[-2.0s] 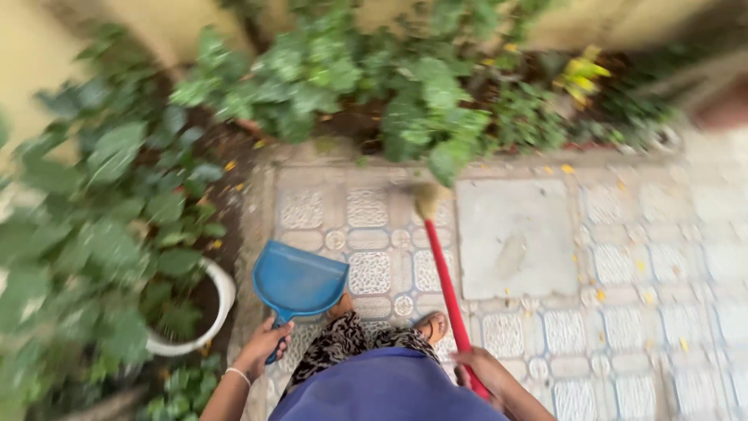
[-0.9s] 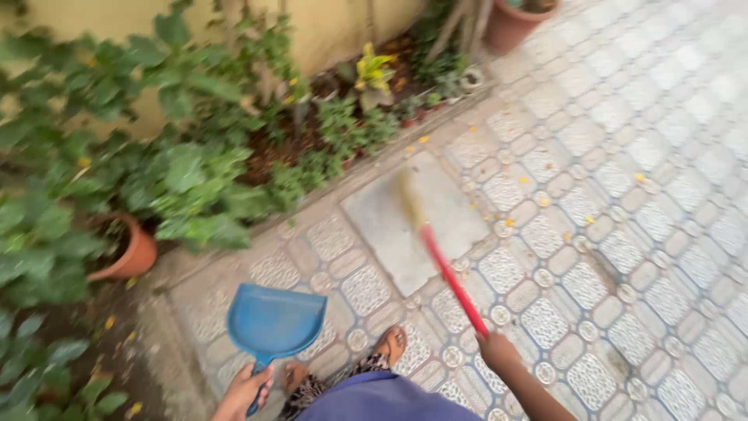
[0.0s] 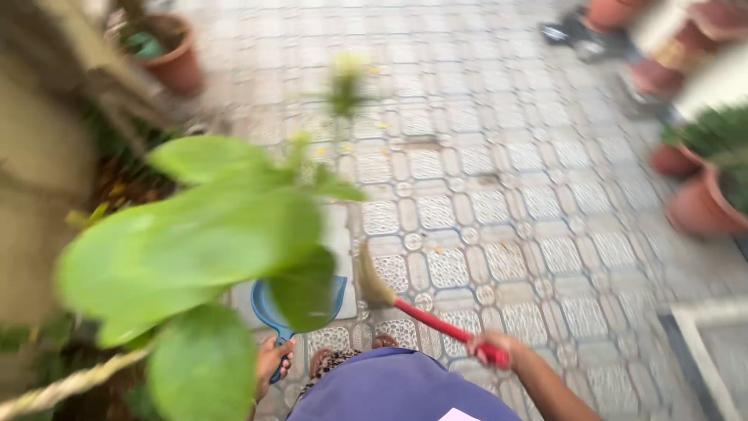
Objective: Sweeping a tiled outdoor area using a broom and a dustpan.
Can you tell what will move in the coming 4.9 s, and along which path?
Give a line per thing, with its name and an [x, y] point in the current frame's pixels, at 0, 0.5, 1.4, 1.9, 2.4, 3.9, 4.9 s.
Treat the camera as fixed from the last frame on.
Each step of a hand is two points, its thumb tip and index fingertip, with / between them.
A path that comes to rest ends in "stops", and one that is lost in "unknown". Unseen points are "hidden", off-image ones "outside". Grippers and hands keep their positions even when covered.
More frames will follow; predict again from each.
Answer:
blue plastic dustpan: [292, 306] [366, 293] [440, 316] [494, 323] [529, 310] [571, 249] [682, 287]
grass broom with red handle: [421, 316] [471, 380] [536, 374] outside [590, 390] outside outside
left hand: [293, 341]/[291, 343] [338, 324]/[332, 322] [413, 339]/[404, 338] [464, 343]/[456, 341] [498, 323]/[492, 321] [547, 263]/[538, 261] [657, 298]/[648, 296]
right hand: [470, 344]/[472, 348] outside outside outside outside outside outside

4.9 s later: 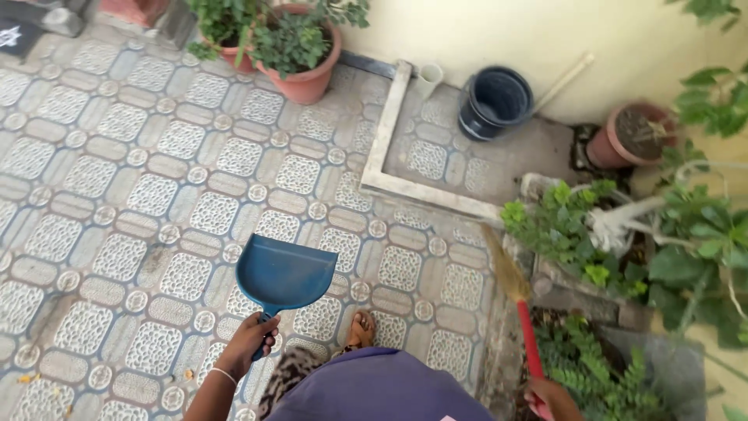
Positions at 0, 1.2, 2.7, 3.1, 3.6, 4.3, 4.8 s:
blue plastic dustpan: [284, 275] [190, 208] [263, 140] [263, 147] [259, 145] [259, 136] [253, 143]
grass broom with red handle: [525, 322] [297, 202] [426, 40] [384, 88] [432, 65] [420, 75] [338, 103]
left hand: [277, 318]/[272, 324] [194, 246]/[190, 254] [277, 170]/[276, 178] [282, 174]/[282, 183] [283, 170]/[283, 177] [283, 161]/[283, 171] [279, 168]/[280, 176]
right hand: [517, 382]/[517, 385] [319, 244]/[322, 245] [452, 61]/[459, 65] [448, 87]/[446, 84] [470, 92]/[476, 95] [479, 89]/[484, 91] [417, 100]/[417, 97]

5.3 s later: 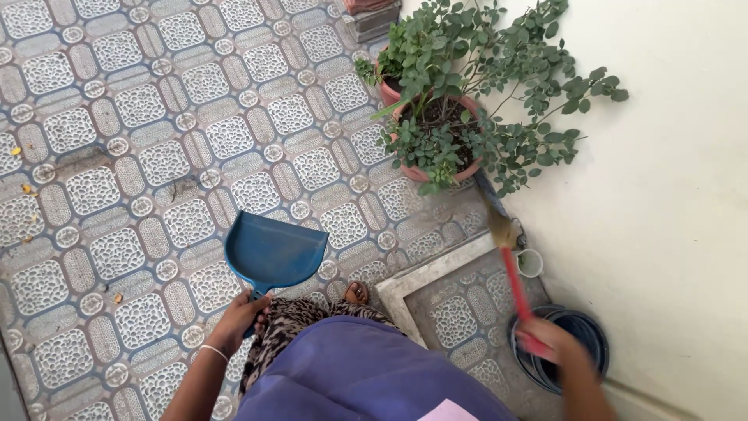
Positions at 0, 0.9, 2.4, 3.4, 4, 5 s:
blue plastic dustpan: [273, 253] [263, 253] [238, 200] [209, 168] [250, 263] [269, 270]
grass broom with red handle: [512, 272] [397, 271] [380, 181] [338, 119] [282, 162] [248, 169]
left hand: [270, 296]/[266, 301] [260, 299]/[259, 301] [238, 240]/[234, 245] [238, 191]/[241, 198] [294, 249]/[299, 253] [310, 256]/[313, 258]
right hand: [515, 326]/[517, 331] [413, 309]/[415, 313] [429, 256]/[429, 253] [363, 138]/[367, 140] [360, 90]/[353, 88] [314, 108]/[309, 101]

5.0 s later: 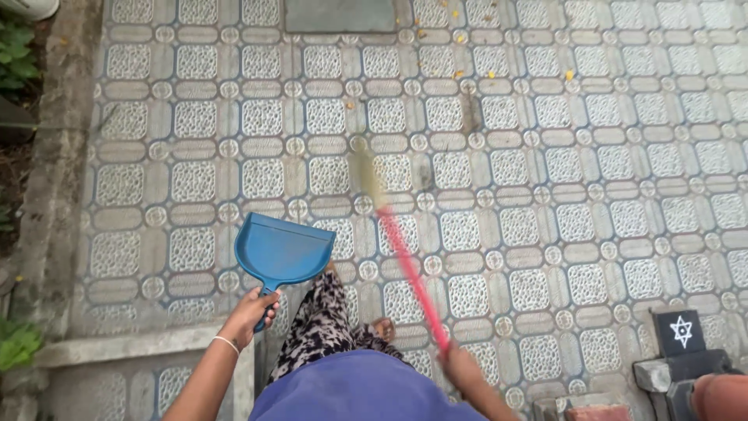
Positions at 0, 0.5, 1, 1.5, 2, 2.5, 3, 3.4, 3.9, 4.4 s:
blue plastic dustpan: [283, 250] [268, 200] [253, 164] [264, 136] [292, 103] [295, 68] [269, 37] [260, 3] outside outside
grass broom with red handle: [402, 255] [422, 232] [391, 172] [384, 140] [449, 114] [370, 109] [442, 56] [313, 58] [434, 32] outside
left hand: [278, 293]/[275, 295] [262, 241]/[258, 243] [250, 202]/[248, 204] [265, 174]/[262, 178] [296, 139]/[292, 144] [293, 103]/[289, 108] [269, 67]/[266, 71] [255, 31]/[252, 38] [241, 25]/[238, 30] outside
right hand: [442, 346]/[452, 343] [470, 299]/[480, 307] [430, 264]/[437, 259] [424, 192]/[431, 200] [456, 186]/[467, 195] [433, 144]/[441, 150] [438, 116]/[446, 133] [362, 74]/[374, 78] [421, 77]/[429, 96] [385, 20]/[394, 28]

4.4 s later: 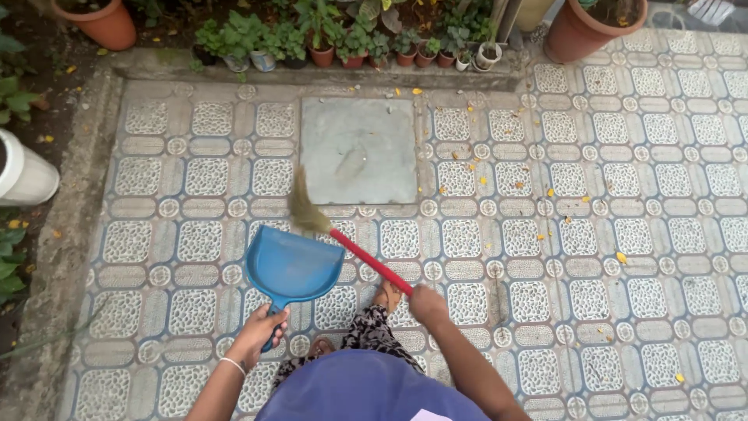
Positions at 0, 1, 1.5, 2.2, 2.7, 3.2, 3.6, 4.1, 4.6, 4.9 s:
blue plastic dustpan: [292, 265] [327, 192] [324, 154] [305, 119] [329, 113] [326, 126] [343, 116] [360, 107] [350, 115] [355, 108]
grass broom with red handle: [353, 248] [363, 183] [473, 176] [375, 101] [382, 105] [442, 109] [488, 131] [430, 106] [473, 109] [506, 125]
left hand: [288, 312]/[283, 315] [321, 230]/[316, 229] [314, 186]/[309, 189] [292, 150]/[287, 153] [315, 142]/[310, 145] [315, 153]/[309, 155] [330, 146]/[323, 148] [347, 138]/[340, 142] [340, 144]/[335, 148] [343, 138]/[337, 142]
right hand: [412, 300]/[421, 302] [412, 239]/[425, 246] [452, 220]/[453, 235] [386, 157]/[389, 166] [413, 166]/[416, 173] [431, 154]/[433, 160] [464, 170]/[466, 179] [445, 155]/[451, 164] [469, 156]/[477, 164] [479, 163]/[481, 169]

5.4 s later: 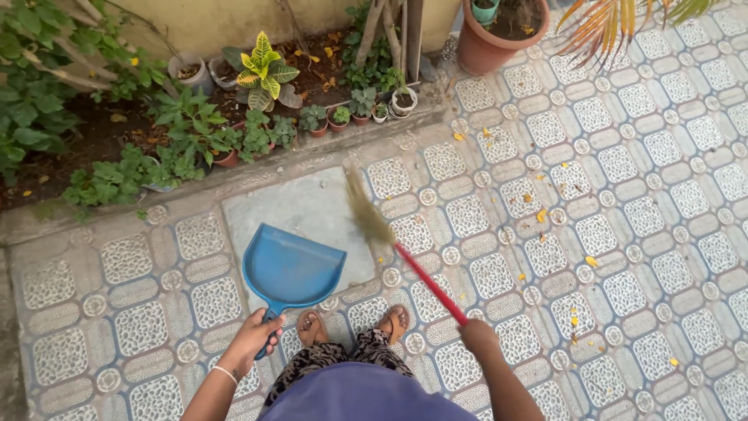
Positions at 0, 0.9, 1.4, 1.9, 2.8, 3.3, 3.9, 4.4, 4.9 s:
blue plastic dustpan: [292, 267] [306, 266] [369, 250] [459, 243] [561, 258] [572, 267] [589, 309] [608, 358] outside
grass broom with red handle: [407, 256] [497, 294] [466, 347] [545, 364] outside [530, 369] outside outside outside
left hand: [284, 317]/[278, 322] [294, 311]/[288, 314] [350, 288]/[342, 289] [428, 268]/[420, 267] [525, 249]/[522, 244] [538, 248]/[535, 241] [558, 282]/[554, 274] [579, 332]/[577, 323] outside
right hand: [455, 325]/[467, 329] [504, 362]/[509, 371] outside outside outside [480, 345]/[476, 345] outside outside outside

